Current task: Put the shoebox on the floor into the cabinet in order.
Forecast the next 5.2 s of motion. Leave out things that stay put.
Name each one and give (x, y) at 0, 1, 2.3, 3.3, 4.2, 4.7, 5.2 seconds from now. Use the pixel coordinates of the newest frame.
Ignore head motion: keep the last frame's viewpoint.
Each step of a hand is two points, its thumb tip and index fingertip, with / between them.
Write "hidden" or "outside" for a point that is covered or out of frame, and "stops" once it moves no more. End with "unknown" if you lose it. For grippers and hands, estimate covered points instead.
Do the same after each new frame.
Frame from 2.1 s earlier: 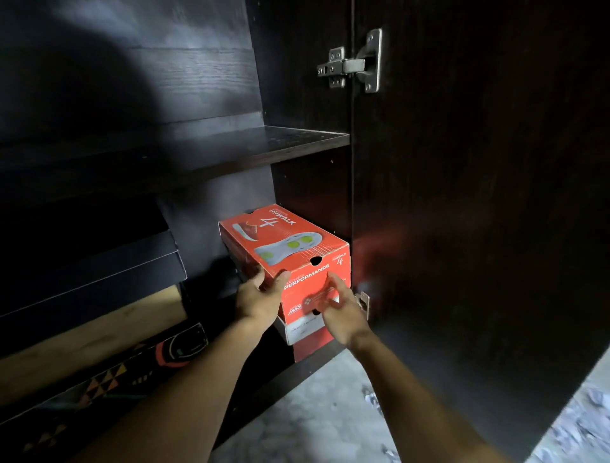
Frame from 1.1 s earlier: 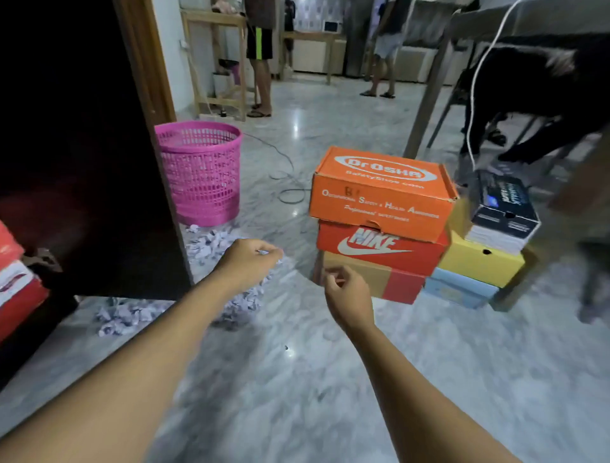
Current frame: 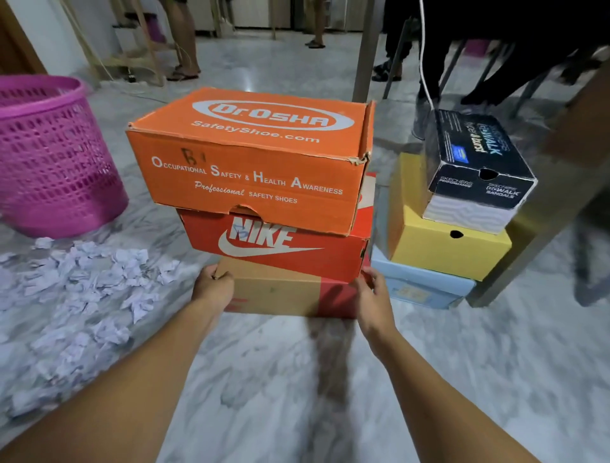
orange Dr. OSHA shoebox: (257, 158) (160, 281) hidden hidden hidden hidden hidden
red Nike shoebox: (276, 241) (209, 436) hidden hidden hidden hidden hidden
tan and red Skechers shoebox: (288, 294) outside outside stops
left hand: (228, 272)/(226, 265) outside unknown
right hand: (352, 275)/(355, 269) (375, 439)/(363, 418) unknown

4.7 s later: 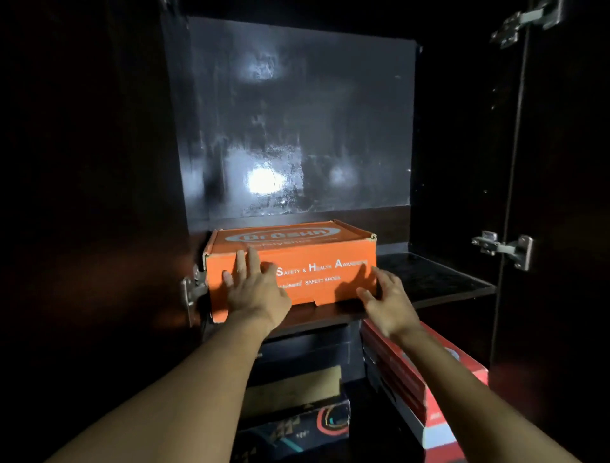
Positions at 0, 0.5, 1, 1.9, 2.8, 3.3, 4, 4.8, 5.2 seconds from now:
red Nike shoebox: hidden hidden hidden hidden hidden (425, 178) (295, 204) (286, 211) (286, 211)
left hand: (277, 284)/(274, 255) outside outside outside (353, 285)/(363, 324) (261, 138)/(250, 160) (266, 206)/(247, 182) (377, 250)/(368, 250) outside
right hand: (358, 288)/(370, 263) outside unknown

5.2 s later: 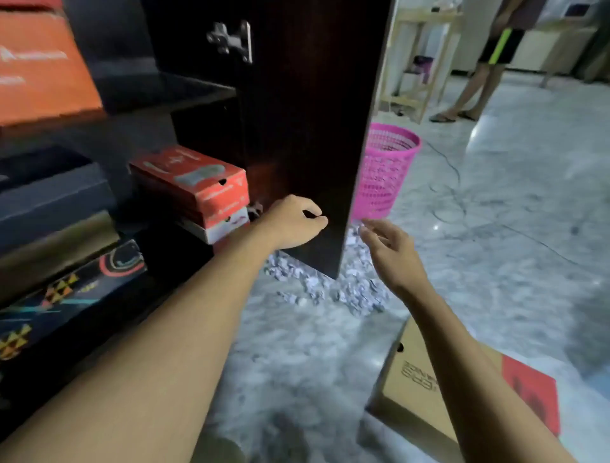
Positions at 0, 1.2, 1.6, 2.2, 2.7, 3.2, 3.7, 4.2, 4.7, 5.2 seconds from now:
tan and red Skechers shoebox: (467, 391) (439, 389) (407, 334) (244, 151) hidden outside outside outside outside outside
left hand: (329, 217)/(324, 216) (376, 350)/(373, 375) (320, 307)/(334, 323) (51, 93)/(106, 132) unknown
right hand: (360, 228)/(358, 220) (509, 424)/(489, 415) (483, 362)/(465, 334) (355, 166)/(325, 177) outside outside outside outside outside (341, 222)/(342, 206)

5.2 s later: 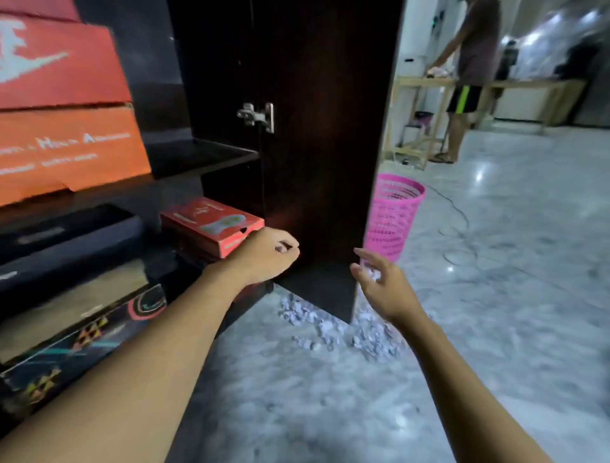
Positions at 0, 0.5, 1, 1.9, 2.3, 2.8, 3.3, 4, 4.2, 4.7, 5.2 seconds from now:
black and white Skechers GoWalk shoebox: outside outside outside outside outside (520, 380) (517, 378) (438, 273) (356, 215) (248, 151) (227, 145)
light blue Veranevada shoebox: outside outside outside outside outside outside (477, 415) stops
left hand: (296, 252)/(300, 253) (509, 341)/(510, 347) outside outside outside/(543, 444) outside (474, 344)/(466, 351) (444, 291)/(443, 303) (356, 212)/(353, 228) (235, 93)/(225, 120) (225, 118)/(197, 108)
right hand: (351, 266)/(351, 251) (573, 402)/(570, 387) outside outside outside outside (590, 399)/(551, 387) (531, 319)/(515, 275) (431, 229)/(410, 204) (278, 124)/(277, 122) (245, 119)/(263, 121)

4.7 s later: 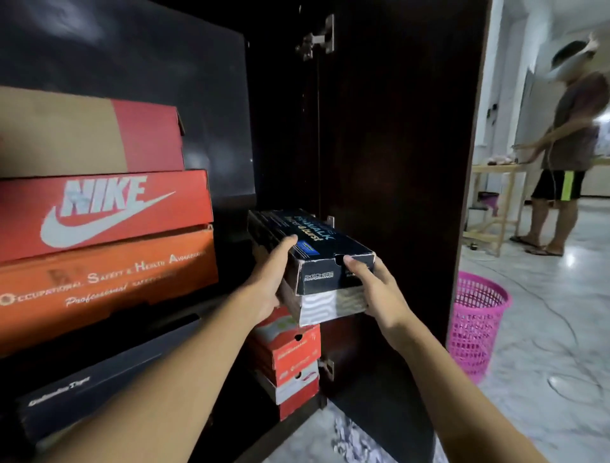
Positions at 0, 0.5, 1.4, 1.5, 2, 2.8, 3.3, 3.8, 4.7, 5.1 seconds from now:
black and white Skechers GoWalk shoebox: (310, 263) (287, 244) (272, 234) (284, 247) stops
yellow Lace Lynelle shoebox: outside outside outside outside outside outside outside (449, 433) (294, 210) (271, 201)
left hand: (304, 231)/(292, 245) (291, 238)/(267, 227) (287, 243)/(275, 240) (307, 252)/(290, 245) outside outside outside (385, 395)/(382, 401) (285, 183)/(260, 174) (264, 190)/(247, 183)
right hand: (344, 259)/(342, 253) (310, 236)/(326, 234) (325, 271)/(321, 254) (348, 293)/(343, 276) outside outside outside outside/(505, 408) (335, 190)/(348, 192) (281, 215)/(289, 197)

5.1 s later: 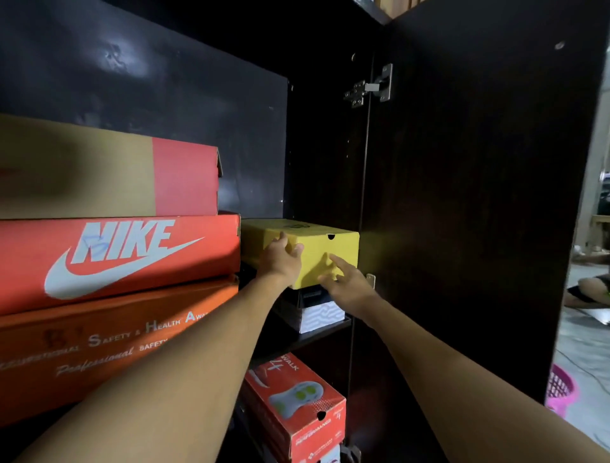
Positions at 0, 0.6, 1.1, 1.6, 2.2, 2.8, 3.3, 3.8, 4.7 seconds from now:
yellow Lace Lynelle shoebox: (303, 250) (302, 249) (308, 262) stops
light blue Veranevada shoebox: hidden hidden hidden outside outside outside outside (454, 222) (309, 196)
left hand: (301, 243)/(282, 231) (298, 246)/(278, 234) (439, 425)/(417, 401) outside outside outside outside (325, 164)/(328, 195) (295, 176)/(269, 174)
right hand: (319, 273)/(328, 251) (336, 293)/(342, 270) outside outside unknown

